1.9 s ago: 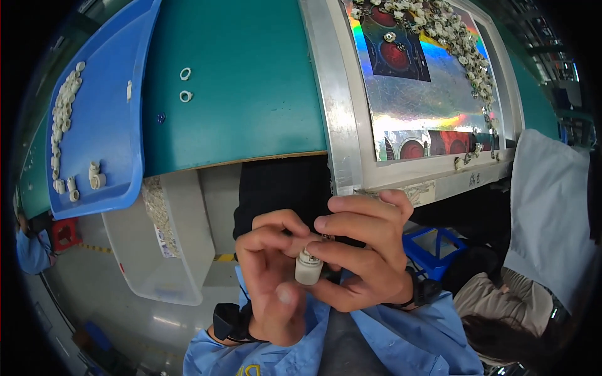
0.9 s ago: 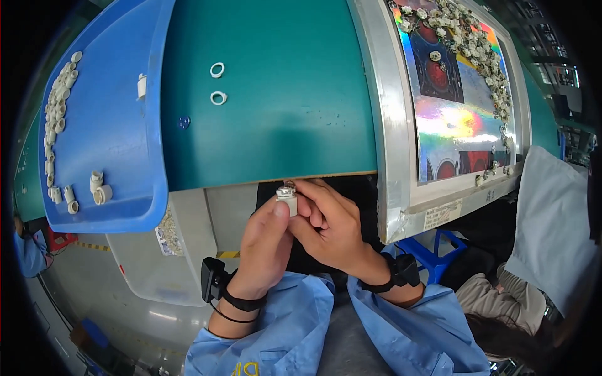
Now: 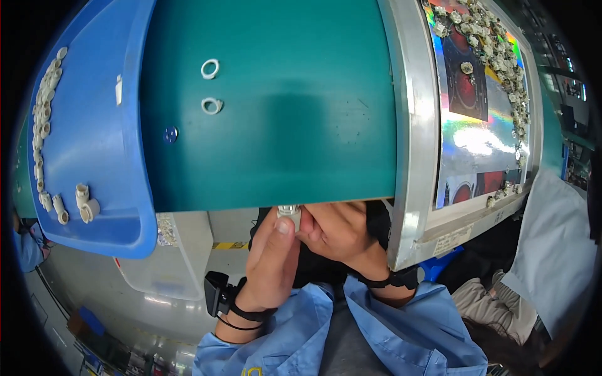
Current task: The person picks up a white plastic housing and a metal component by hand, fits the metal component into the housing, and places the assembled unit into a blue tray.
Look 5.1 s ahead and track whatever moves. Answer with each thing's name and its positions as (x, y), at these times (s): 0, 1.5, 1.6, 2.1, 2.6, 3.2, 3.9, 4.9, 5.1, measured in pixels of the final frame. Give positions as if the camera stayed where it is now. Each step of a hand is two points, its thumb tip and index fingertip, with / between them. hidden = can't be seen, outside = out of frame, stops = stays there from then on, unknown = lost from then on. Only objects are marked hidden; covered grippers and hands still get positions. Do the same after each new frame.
white housing with metal insert: (289, 216) (298, 307) (311, 297) hidden hidden hidden hidden hidden hidden
white plastic housing: (119, 91) (119, 91) (119, 91) (119, 91) (119, 91) (119, 91) (119, 91) (173, 290) (337, 355)
small metal component: (467, 68) (467, 68) (467, 68) (467, 68) (467, 68) (467, 68) (467, 68) (492, 224) (413, 356)
left hand: (275, 216)/(309, 225) (313, 326)/(307, 304) (313, 313)/(315, 298) unknown
right hand: (290, 210)/(294, 182) (306, 301)/(313, 320) (340, 308)/(356, 332) (478, 211)/(487, 209) (495, 269)/(509, 267) (478, 198)/(486, 192) (489, 98)/(488, 85) (476, 241)/(501, 225) (386, 359)/(419, 344)

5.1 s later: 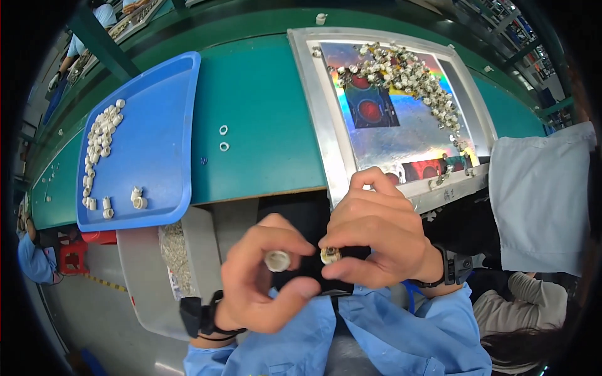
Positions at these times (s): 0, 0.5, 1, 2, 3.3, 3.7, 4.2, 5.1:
white plastic housing: (277, 260) (296, 261) (301, 265) (282, 261) (314, 246) (320, 257) (334, 269) (338, 261)
small metal component: (330, 255) (332, 268) (337, 268) (315, 265) (333, 242) (333, 250) (340, 262) (342, 258)
left hand: (311, 272)/(307, 253) (322, 284)/(314, 263) (332, 285)/(319, 267) (307, 273)/(308, 255) (318, 259)/(313, 230) (325, 263)/(322, 239) (334, 270)/(329, 254) (334, 269)/(333, 257)
right hand: (316, 269)/(330, 242) (321, 285)/(334, 261) (329, 290)/(335, 264) (319, 264)/(319, 247) (336, 249)/(336, 235) (338, 253)/(339, 242) (346, 261)/(342, 253) (345, 272)/(343, 252)

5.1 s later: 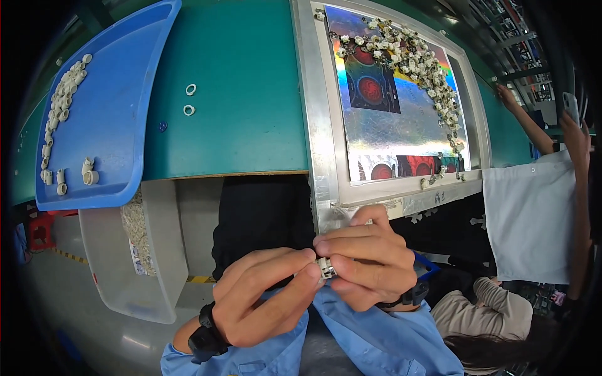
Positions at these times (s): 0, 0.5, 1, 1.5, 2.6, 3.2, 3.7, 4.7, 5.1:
white plastic housing: (320, 270) (323, 268) (312, 271) (311, 298) (317, 283) (74, 47) (94, 27) (103, 15) hidden
small metal component: (327, 270) (328, 268) (314, 259) (310, 287) (318, 272) (77, 40) hidden hidden hidden
left hand: (313, 275)/(317, 268) (319, 272)/(326, 267) (318, 279)/(298, 269) (303, 308)/(331, 284) (315, 284)/(338, 280) (75, 47)/(100, 47) (93, 27)/(104, 31) (101, 17)/(109, 23) unknown
right hand: (328, 283)/(329, 263) (324, 284)/(325, 259) (308, 285)/(322, 247) (312, 295)/(322, 277) (318, 285)/(330, 271) (71, 63)/(81, 39) (92, 32)/(103, 34) (98, 22)/(110, 20) unknown

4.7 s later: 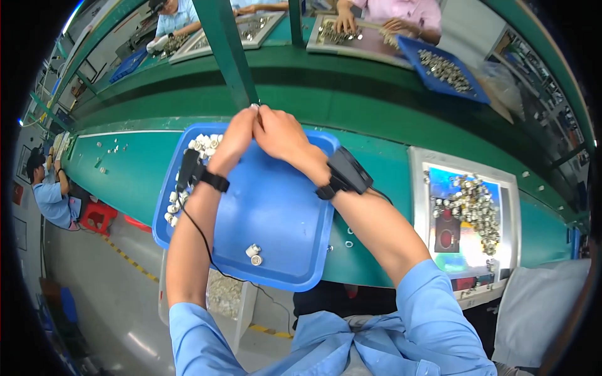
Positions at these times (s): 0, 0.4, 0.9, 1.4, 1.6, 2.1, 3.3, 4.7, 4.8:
white plastic housing: (254, 108) (317, 286) (384, 323) (399, 299) (372, 255) (247, 116) (258, 101) stops
small metal component: hidden (320, 277) (387, 315) (402, 290) (373, 249) hidden hidden hidden hidden
left hand: (250, 108)/(258, 118) (321, 266)/(318, 252) (387, 329)/(388, 313) (402, 307)/(404, 291) (355, 248)/(363, 246) (250, 119)/(262, 131) (251, 112)/(264, 129) stops
right hand: (254, 119)/(263, 120) (309, 266)/(322, 241) (370, 325)/(394, 313) (390, 298)/(408, 285) (354, 253)/(357, 233) (255, 132)/(260, 129) (255, 122)/(257, 126) stops

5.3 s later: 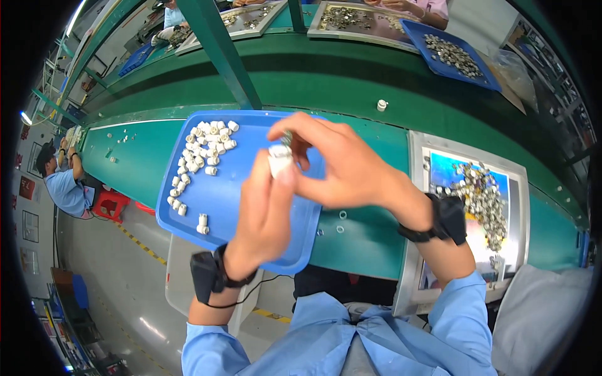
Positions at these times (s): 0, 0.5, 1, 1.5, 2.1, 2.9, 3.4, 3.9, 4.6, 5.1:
white plastic housing: (280, 164) (359, 297) (388, 287) (400, 113) (490, 148) stops
small metal component: (281, 149) (361, 286) (390, 280) (403, 109) (493, 145) stops
white plastic housing: hidden hidden hidden hidden (238, 140) (242, 153) (407, 285) (399, 292) (409, 289) (408, 293)
small metal component: hidden hidden hidden hidden (482, 251) (459, 256) (437, 293) (424, 287) (431, 288) (429, 291)
left hand: (285, 167)/(297, 168) (385, 332)/(383, 310) (419, 305)/(417, 287) (371, 110)/(364, 101) (252, 135)/(248, 126) (244, 158)/(242, 148) (414, 295)/(425, 288) (415, 294)/(419, 283) (416, 299)/(421, 278) (406, 298)/(415, 276)
right hand: (286, 174)/(279, 144) (368, 326)/(383, 316) (410, 312)/(433, 296) (468, 246)/(478, 229) (481, 247)/(481, 238) (462, 257)/(462, 247) (443, 294)/(434, 277) (424, 304)/(435, 287) (434, 292)/(435, 282) (432, 293)/(434, 284)

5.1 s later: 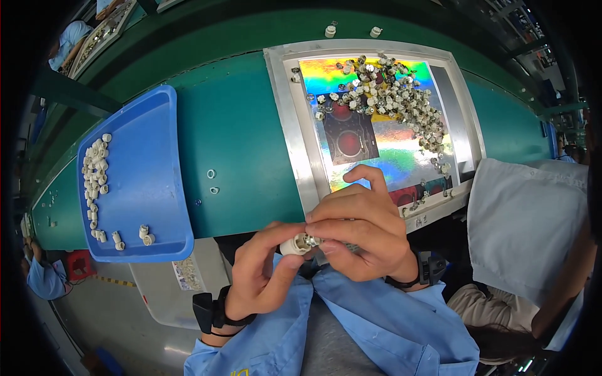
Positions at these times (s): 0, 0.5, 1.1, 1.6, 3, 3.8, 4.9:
white plastic housing: (293, 246) (293, 250) (304, 256) (312, 259) (99, 115) (104, 114) (168, 259)
small metal component: (309, 241) (305, 247) (318, 253) (322, 252) (101, 109) (104, 110) (163, 245)
left hand: (295, 253)/(292, 221) (301, 261)/(301, 228) (316, 268)/(305, 240) (321, 263)/(308, 242) (99, 112)/(114, 113) (104, 110)/(113, 124) (190, 257)/(174, 249)
right hand: (319, 242)/(313, 229) (316, 246)/(307, 236) (327, 249)/(313, 241) (329, 263)/(318, 244) (108, 119)/(110, 110) (107, 122)/(113, 122) (178, 263)/(145, 253)

